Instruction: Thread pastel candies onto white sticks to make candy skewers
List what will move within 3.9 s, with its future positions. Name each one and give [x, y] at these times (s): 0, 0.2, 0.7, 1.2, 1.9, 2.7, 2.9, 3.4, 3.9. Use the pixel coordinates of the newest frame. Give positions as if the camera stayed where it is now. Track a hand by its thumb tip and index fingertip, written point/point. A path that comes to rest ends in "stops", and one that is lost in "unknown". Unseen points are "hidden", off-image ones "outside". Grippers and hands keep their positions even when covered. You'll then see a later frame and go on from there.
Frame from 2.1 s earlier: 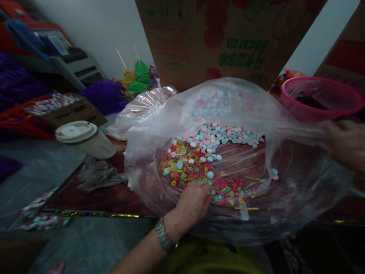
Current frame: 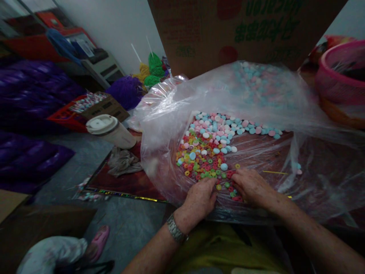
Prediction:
small bunch of colorful ring candies: [235, 187] [237, 192] [243, 192] [255, 195] [252, 198] [255, 196] stops
left hand: [213, 193]/[218, 185] [208, 193]/[212, 194] [211, 188]/[211, 189] [215, 186]/[214, 189] [228, 180]/[228, 180] [205, 173]/[206, 176] [196, 169]/[197, 161] [206, 193]/[209, 194] [236, 192]/[235, 195]
right hand: [235, 183]/[235, 186] [227, 172]/[225, 171] [244, 195]/[239, 190] [260, 179]/[260, 184] [250, 182]/[251, 186] [228, 163]/[226, 165] [226, 161]/[222, 161] [253, 168]/[252, 171] [279, 194]/[277, 200]

